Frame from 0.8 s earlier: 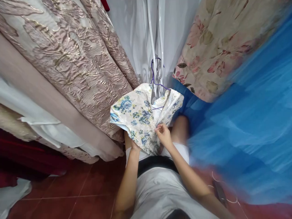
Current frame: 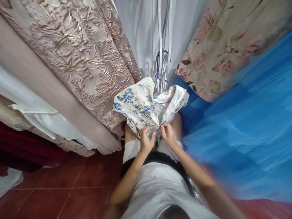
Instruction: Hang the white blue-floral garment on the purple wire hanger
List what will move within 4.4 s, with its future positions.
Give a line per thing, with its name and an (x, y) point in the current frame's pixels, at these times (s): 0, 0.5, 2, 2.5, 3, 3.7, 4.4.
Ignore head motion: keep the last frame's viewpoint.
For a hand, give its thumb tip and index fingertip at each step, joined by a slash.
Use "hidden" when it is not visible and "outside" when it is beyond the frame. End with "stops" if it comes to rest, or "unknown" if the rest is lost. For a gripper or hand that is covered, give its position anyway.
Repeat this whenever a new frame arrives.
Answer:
white blue-floral garment: (148, 111) (151, 112) (150, 112) (158, 127) (170, 137) (156, 115) (157, 116)
left hand: (153, 133)/(149, 129) (161, 132)/(160, 136) (109, 80)/(111, 83) (152, 116)/(153, 118) (158, 134)/(156, 136) (122, 106)/(123, 105) (131, 88)/(134, 90)
right hand: (162, 128)/(161, 129) (164, 105)/(162, 107) (157, 128)/(153, 127) (153, 130)/(151, 131) (180, 124)/(181, 124) (173, 92)/(171, 89) (180, 94)/(183, 95)

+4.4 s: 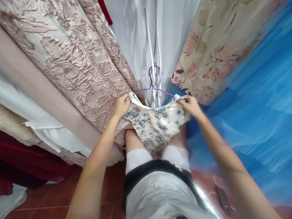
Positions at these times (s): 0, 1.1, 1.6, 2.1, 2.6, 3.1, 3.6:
white blue-floral garment: (156, 123) (103, 132) (146, 122) (151, 125) (154, 124) (156, 122) (155, 118)
purple wire hanger: (153, 90) (149, 98) (156, 90) (159, 93) stops
left hand: (131, 99)/(133, 100) (140, 154)/(139, 141) (149, 135)/(146, 133) (133, 129)/(140, 124) (144, 136)/(142, 133) (158, 141)/(158, 142) (169, 146)/(169, 150)
right hand: (177, 101)/(179, 102) (131, 167)/(129, 137) (149, 152)/(144, 147) (159, 140)/(158, 145) (157, 137)/(157, 141) (159, 142)/(160, 147) (163, 99)/(162, 104)

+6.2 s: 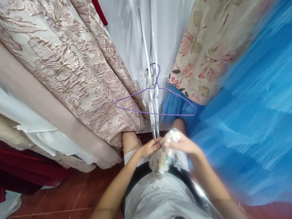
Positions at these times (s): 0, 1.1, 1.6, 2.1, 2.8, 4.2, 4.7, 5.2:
white blue-floral garment: (164, 155) (153, 122) (155, 123) (155, 123) (156, 124) hidden hidden (144, 126)
purple wire hanger: (156, 94) (156, 94) (155, 92) (155, 90) (155, 90) hidden hidden (147, 93)
left hand: (160, 140)/(163, 141) (116, 107)/(120, 107) (136, 96)/(136, 86) (121, 98)/(120, 101) (122, 107)/(123, 107) unknown
right hand: (161, 146)/(162, 145) (168, 95)/(168, 97) unknown

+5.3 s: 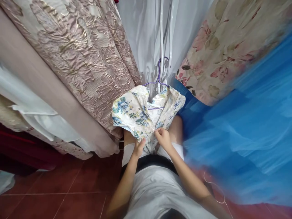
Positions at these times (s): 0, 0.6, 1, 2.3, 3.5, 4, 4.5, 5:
white blue-floral garment: (147, 119) (149, 114) (150, 114) (151, 118) (151, 118) (152, 113) (165, 110) (155, 135)
left hand: (142, 136)/(141, 129) (156, 134)/(156, 131) (158, 134)/(159, 135) (152, 88)/(151, 92) (148, 85)/(146, 90) (113, 97)/(113, 99) (174, 111)/(175, 113) (163, 115)/(163, 117)
right hand: (155, 131)/(156, 134) (157, 132)/(157, 135) (160, 117)/(161, 124) (155, 103)/(155, 108) (148, 98)/(150, 102) (149, 130)/(150, 133) (156, 131)/(155, 131) (157, 145)/(157, 139)

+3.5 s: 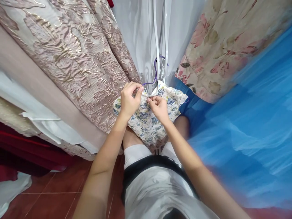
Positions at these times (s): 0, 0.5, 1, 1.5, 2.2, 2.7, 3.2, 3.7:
white blue-floral garment: (150, 119) (152, 114) (165, 111) (156, 136) (177, 129) (164, 119) (158, 116) (160, 119)
left hand: (144, 87)/(144, 91) (113, 99)/(113, 102) (174, 111)/(175, 113) (162, 115)/(162, 117) (153, 127)/(149, 130) (134, 118)/(136, 122) (119, 99)/(124, 100) (139, 89)/(142, 84)
right hand: (146, 99)/(149, 103) (149, 131)/(151, 134) (156, 132)/(156, 131) (158, 146)/(158, 139) (202, 108)/(202, 110) (170, 90)/(171, 93) (172, 92)/(172, 95) (172, 90)/(175, 95)

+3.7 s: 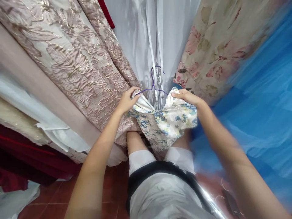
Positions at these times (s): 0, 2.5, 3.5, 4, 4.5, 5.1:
left hand: (140, 96)/(141, 91) (136, 136)/(146, 133) (161, 139)/(162, 141) (163, 142)/(163, 146) (165, 141)/(165, 143) (158, 99)/(160, 101)
right hand: (169, 95)/(174, 100) (160, 137)/(163, 135) (163, 140)/(165, 145) (162, 125)/(164, 131) (160, 98)/(161, 105) (160, 99)/(161, 106)

